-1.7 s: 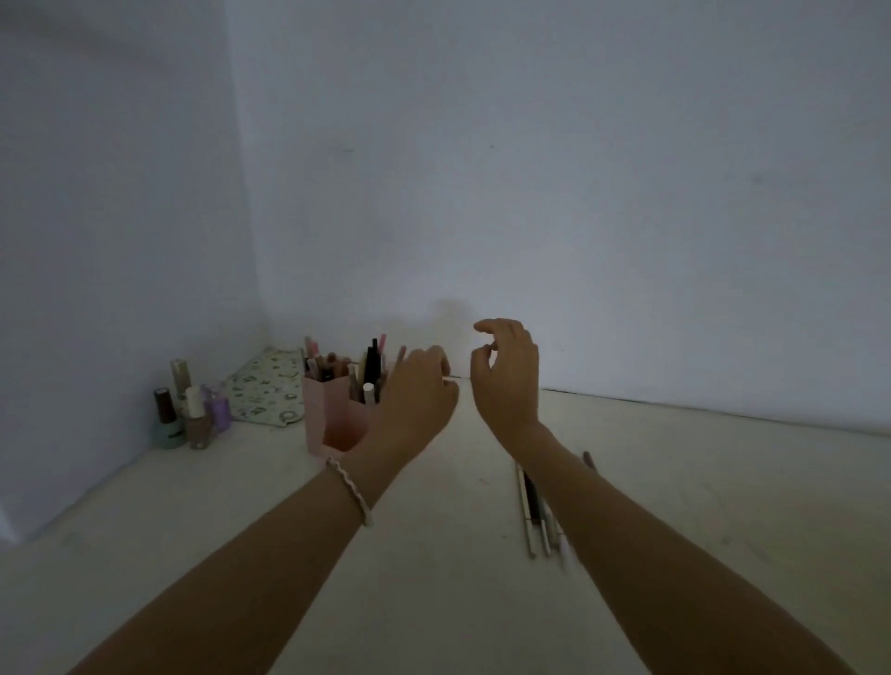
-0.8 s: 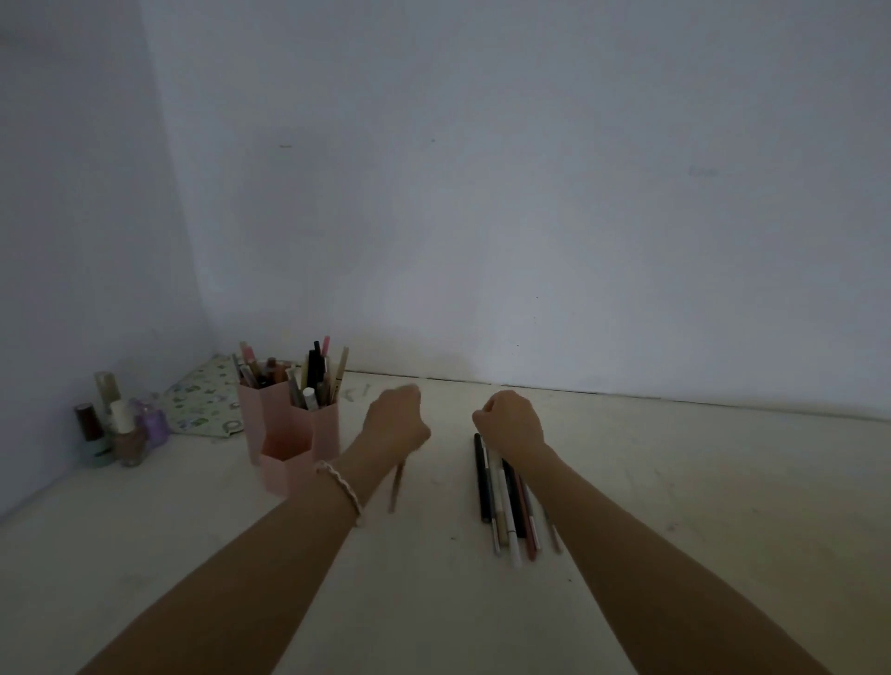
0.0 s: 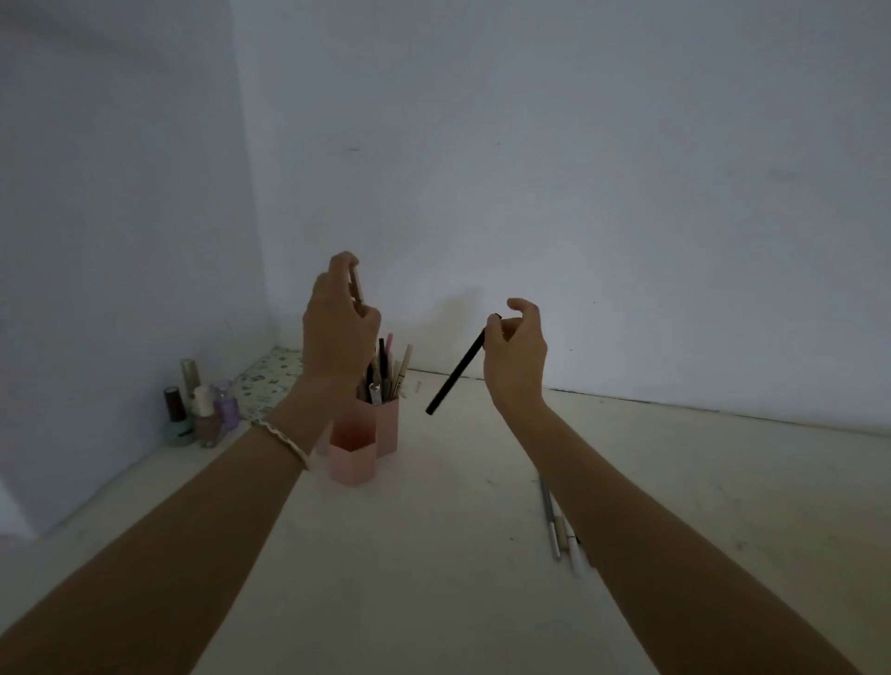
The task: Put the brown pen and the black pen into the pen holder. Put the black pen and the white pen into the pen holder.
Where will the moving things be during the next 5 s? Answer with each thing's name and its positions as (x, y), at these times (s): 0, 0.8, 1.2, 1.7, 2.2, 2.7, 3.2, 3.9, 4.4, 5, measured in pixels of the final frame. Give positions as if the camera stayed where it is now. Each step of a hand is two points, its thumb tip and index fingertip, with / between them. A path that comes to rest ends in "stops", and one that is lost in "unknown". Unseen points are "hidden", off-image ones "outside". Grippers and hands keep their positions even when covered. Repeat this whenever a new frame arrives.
black pen: (461, 367) (388, 374) hidden hidden hidden hidden hidden hidden hidden hidden
dark gray pen with silver tip: (553, 519) (553, 519) (553, 519) (553, 519) (550, 517) (506, 446) (448, 357) hidden hidden hidden
cream white pen: (566, 502) (566, 502) (566, 502) (566, 502) (566, 502) (566, 502) (566, 502) (443, 312) hidden hidden
left hand: (363, 309)/(356, 267) (365, 323)/(371, 301) (524, 455)/(516, 451) (548, 460)/(530, 462) (539, 454)/(524, 465) (496, 447)/(496, 439) (442, 319)/(440, 285) (337, 318)/(338, 297) (387, 335)/(393, 315) (569, 486)/(550, 471)
right hand: (499, 318)/(504, 307) (406, 361)/(402, 346) (563, 354)/(547, 341) (598, 385)/(577, 382) (593, 398)/(570, 398) (576, 409)/(562, 405) (525, 447)/(543, 455) (473, 292)/(485, 268) (445, 356)/(429, 318) (626, 393)/(602, 375)

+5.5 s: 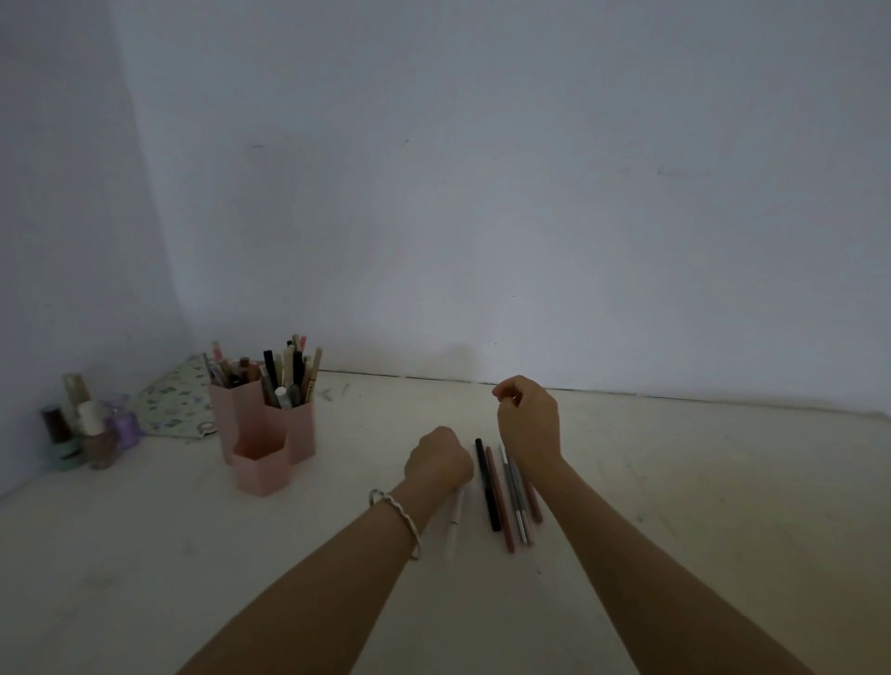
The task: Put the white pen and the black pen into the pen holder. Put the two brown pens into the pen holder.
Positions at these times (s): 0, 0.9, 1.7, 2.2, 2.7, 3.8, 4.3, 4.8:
slim white pen: (455, 518) (257, 354) hidden hidden hidden hidden hidden hidden
black pen: (487, 484) (332, 356) hidden hidden hidden hidden hidden hidden
reddish brown pen: (500, 500) hidden hidden (512, 514) (444, 450) hidden hidden hidden
brown pen: (530, 494) (530, 494) (530, 494) (530, 494) (530, 486) (332, 345) (285, 365) hidden
silver pen: (512, 495) (512, 495) (512, 495) (512, 495) (512, 495) (512, 495) (475, 505) (438, 515)
left hand: (458, 468)/(453, 458) (271, 312)/(274, 296) (332, 337)/(341, 326) (495, 472)/(483, 455) (458, 398)/(455, 359) (240, 301)/(247, 303) (258, 311)/(265, 296) (435, 466)/(425, 461)
right hand: (514, 406)/(493, 397) (415, 307)/(412, 299) (393, 350)/(380, 321) (537, 378)/(515, 373) (533, 450)/(532, 457) (371, 329)/(381, 305) (305, 377)/(299, 370) (470, 372)/(454, 355)

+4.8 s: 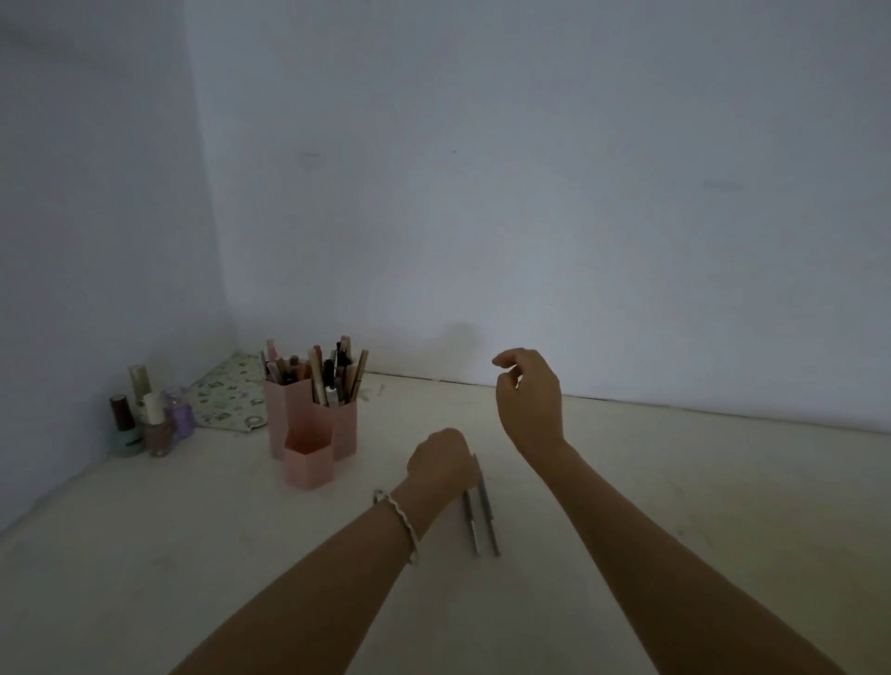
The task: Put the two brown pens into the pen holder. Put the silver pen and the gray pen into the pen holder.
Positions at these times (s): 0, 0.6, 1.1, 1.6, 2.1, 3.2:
silver pen: (471, 518) (434, 420) (315, 292) hidden hidden hidden
gray pen: (486, 505) (489, 507) (445, 384) (334, 309) (309, 351) hidden
pink hexagonal pen holder: (310, 431) (310, 431) (310, 431) (310, 431) (310, 431) (321, 371)
left hand: (471, 469)/(460, 464) (447, 370)/(438, 327) (323, 282)/(306, 224) (283, 311)/(282, 288) (273, 313)/(276, 296) (323, 360)/(303, 358)
right hand: (509, 378)/(495, 361) (477, 465)/(498, 468) (465, 354)/(475, 331) (395, 302)/(408, 268) (353, 343)/(340, 331) (345, 375)/(355, 366)

